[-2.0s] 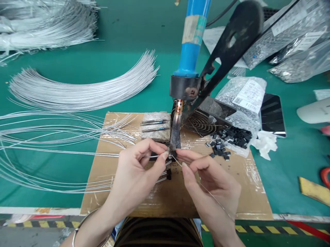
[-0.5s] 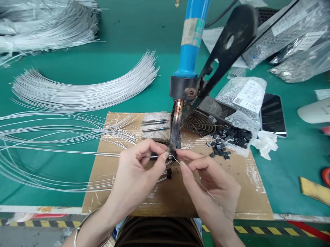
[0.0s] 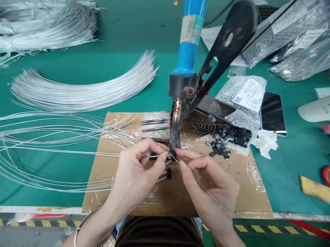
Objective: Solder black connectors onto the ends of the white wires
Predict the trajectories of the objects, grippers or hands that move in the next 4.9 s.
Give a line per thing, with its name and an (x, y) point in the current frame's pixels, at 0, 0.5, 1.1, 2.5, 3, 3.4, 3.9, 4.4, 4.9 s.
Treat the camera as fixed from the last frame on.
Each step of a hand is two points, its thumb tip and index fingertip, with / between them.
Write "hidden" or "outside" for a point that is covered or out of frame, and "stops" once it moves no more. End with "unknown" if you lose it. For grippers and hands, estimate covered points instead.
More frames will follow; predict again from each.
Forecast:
white wire pair with black connector: (101, 154) (100, 154) (100, 154) (100, 154) (99, 154) (100, 154) (99, 155) (100, 156) (98, 164)
left hand: (168, 154)/(165, 160) (168, 155)/(166, 160) (168, 155)/(166, 161) (168, 156)/(168, 160) (167, 156)/(167, 161) (167, 155)/(167, 160) (167, 156)/(168, 161) (167, 158)/(166, 163) (162, 170)/(163, 176)
right hand: (183, 163)/(185, 175) (183, 164)/(185, 175) (181, 164)/(183, 175) (182, 164)/(182, 174) (182, 165)/(181, 174) (181, 164)/(181, 173) (181, 165)/(180, 173) (183, 165)/(183, 172) (176, 166)/(174, 176)

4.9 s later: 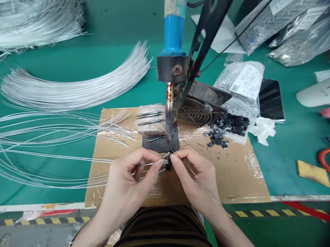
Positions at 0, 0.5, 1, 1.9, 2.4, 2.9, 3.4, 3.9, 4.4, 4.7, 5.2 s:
thin silver solder wire: (196, 176) (203, 181) (194, 186) (186, 187) (203, 188) (194, 188) (220, 185) (219, 185) (186, 191) (188, 190) (194, 188)
white wire pair with black connector: (95, 160) (99, 165) (100, 173) (102, 174) (99, 176) (92, 177) (90, 179) (90, 179) hidden hidden hidden
bunch of white wires with black connectors: (93, 183) (93, 183) (93, 183) (100, 178) (102, 176) (97, 177) stops
white wire pair: hidden hidden hidden hidden hidden hidden hidden (32, 148) (43, 161) (44, 161) (59, 168)
left hand: (159, 162)/(161, 167) (65, 155)/(58, 172) (52, 160)/(53, 170) (96, 183)/(93, 158) (118, 182)/(118, 160) (149, 173)/(154, 170) (95, 146)/(103, 142) (89, 141)/(99, 140) (99, 174)/(122, 170) (106, 176)/(129, 171) (121, 180)/(130, 178)
right hand: (173, 157)/(171, 167) (181, 159)/(179, 167) (172, 163)/(173, 167) (171, 160)/(161, 151) (179, 166)/(174, 154) (173, 168)/(166, 158) (208, 160)/(191, 159) (202, 160)/(190, 161) (153, 183)/(152, 185) (152, 180)/(162, 194) (166, 183)/(173, 199)

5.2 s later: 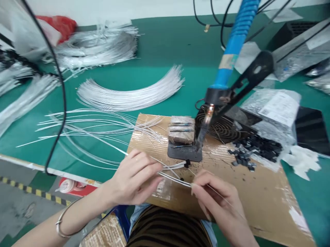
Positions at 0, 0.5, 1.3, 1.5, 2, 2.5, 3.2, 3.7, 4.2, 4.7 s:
thin silver solder wire: (219, 194) (217, 192) (214, 190) (217, 189) (259, 197) (269, 206) (268, 203) (259, 193) (233, 185) (226, 184)
white wire pair: (118, 149) (129, 160) (134, 153) (138, 153) (133, 153) (133, 152) (135, 151) (132, 152) (132, 153) (136, 152)
small black connector: hidden hidden hidden hidden hidden hidden hidden (224, 168) (201, 169) (195, 167)
left hand: (154, 171)/(161, 171) (86, 128)/(77, 141) (183, 179)/(191, 180) (184, 177)/(184, 179) (183, 170)/(184, 175) (185, 171)/(184, 175) (186, 169)/(186, 174) (182, 165)/(181, 170) (183, 166)/(182, 172) (188, 168)/(187, 173)

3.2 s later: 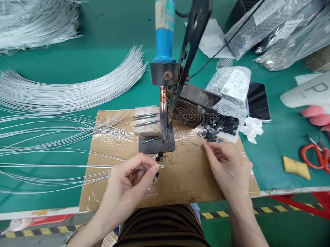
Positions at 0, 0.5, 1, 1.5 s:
thin silver solder wire: (231, 175) (223, 171) (199, 173) (193, 174)
white wire pair: (82, 166) (79, 169) (77, 170) (81, 168)
small black connector: hidden (194, 155) (170, 163) (163, 164)
right hand: (206, 145)/(205, 147) (195, 151)/(193, 152) (171, 160)/(169, 159) (165, 161)/(162, 162)

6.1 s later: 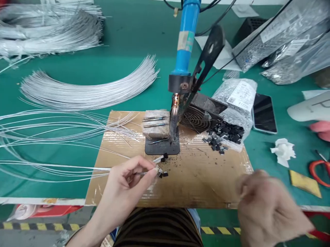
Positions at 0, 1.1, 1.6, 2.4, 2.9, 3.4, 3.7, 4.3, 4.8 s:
thin silver solder wire: hidden (195, 182) (205, 179) (198, 181) (197, 181) (197, 181) (197, 184) (200, 182) (191, 192)
white wire pair: (88, 168) (94, 166) (96, 166) (100, 164) (100, 164) (101, 165) (101, 164) (103, 159) (105, 156)
small black connector: (159, 171) (160, 169) (162, 168) (169, 170) (169, 170) (170, 171) (172, 170) (171, 162) (170, 158)
left hand: (156, 169)/(154, 175) (157, 168)/(156, 173) (159, 167)/(158, 173) (165, 168)/(165, 176) (165, 168)/(164, 178) (166, 168)/(164, 178) (168, 168)/(165, 176) (166, 161)/(164, 168) (167, 158)/(164, 163)

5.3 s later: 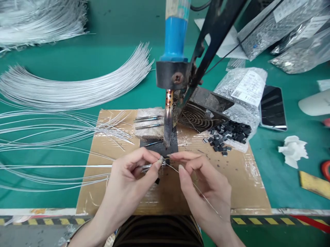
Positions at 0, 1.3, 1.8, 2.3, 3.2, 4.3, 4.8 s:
thin silver solder wire: (199, 190) (196, 182) (196, 181) (196, 183) (192, 187) stops
white wire pair: (87, 166) (87, 156) (87, 156) (85, 156) (84, 157) stops
small black connector: (167, 162) (168, 152) stops
left hand: (163, 162)/(160, 169) (163, 151)/(162, 157) (163, 150)/(162, 156) (162, 150)/(162, 155) (163, 152)/(161, 156) stops
right hand: (181, 170)/(183, 181) (178, 161)/(183, 173) (178, 162)/(182, 173) (179, 161)/(181, 173) (177, 166)/(179, 175) (177, 164)/(178, 174) (178, 163)/(177, 172)

